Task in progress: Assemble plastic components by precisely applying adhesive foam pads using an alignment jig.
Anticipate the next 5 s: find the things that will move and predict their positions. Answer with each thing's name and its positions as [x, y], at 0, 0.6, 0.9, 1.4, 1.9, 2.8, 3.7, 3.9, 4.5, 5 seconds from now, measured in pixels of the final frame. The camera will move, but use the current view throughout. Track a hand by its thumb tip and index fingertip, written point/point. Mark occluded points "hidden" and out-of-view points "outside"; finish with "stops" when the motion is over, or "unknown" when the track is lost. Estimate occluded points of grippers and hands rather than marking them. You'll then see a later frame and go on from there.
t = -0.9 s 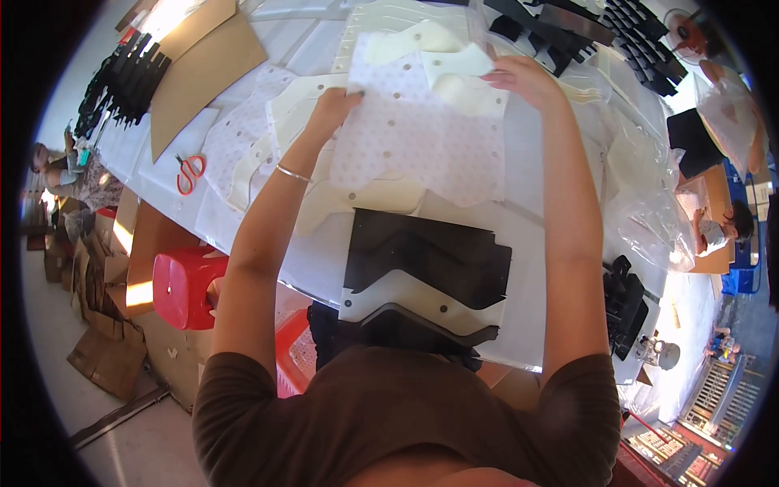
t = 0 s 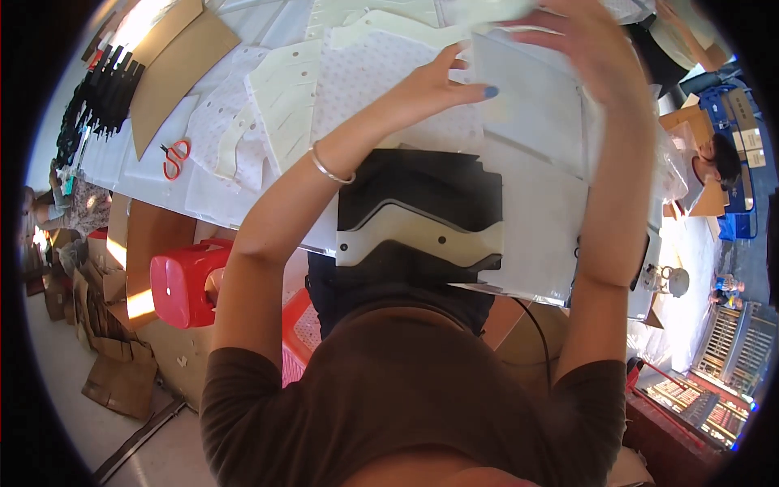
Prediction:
white wavy adhesive foam pad: [493, 12] [286, 41] [344, 60] [416, 130] [444, 195] stops
stack of black plastic panels: [420, 213] [412, 196] stops
left hand: [478, 85]/[470, 69] [307, 44]/[304, 17] [372, 65]/[360, 29] [437, 161]/[449, 123] [446, 190]/[463, 146] [429, 197]/[449, 151] [436, 190]/[459, 152] [430, 186]/[451, 159] [439, 195]/[461, 155] [440, 188]/[449, 161]
right hand: outside [444, 129]/[437, 123] [476, 85]/[470, 86] [504, 143]/[504, 145] [497, 169]/[500, 165] [492, 175]/[498, 168] stops

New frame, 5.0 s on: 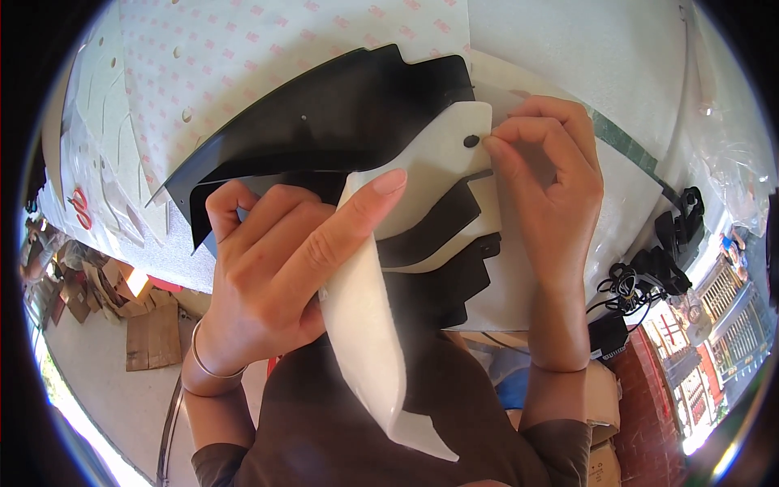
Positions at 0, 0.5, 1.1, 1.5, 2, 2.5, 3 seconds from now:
white wavy adhesive foam pad: [355, 253] [361, 251] [367, 240] [372, 233] [346, 206] [292, 213] [272, 233]
left hand: [348, 262]/[371, 176] [366, 272]/[364, 173] [361, 256]/[391, 152] [340, 252]/[364, 143] [346, 236]/[325, 139] [324, 239]/[302, 147] [330, 270]/[267, 163]
right hand: [488, 151]/[503, 142] [485, 150]/[500, 144] [475, 105]/[491, 101] [500, 160]/[504, 148] [442, 148]/[435, 134] [475, 207]/[455, 199] [440, 199]/[434, 193]

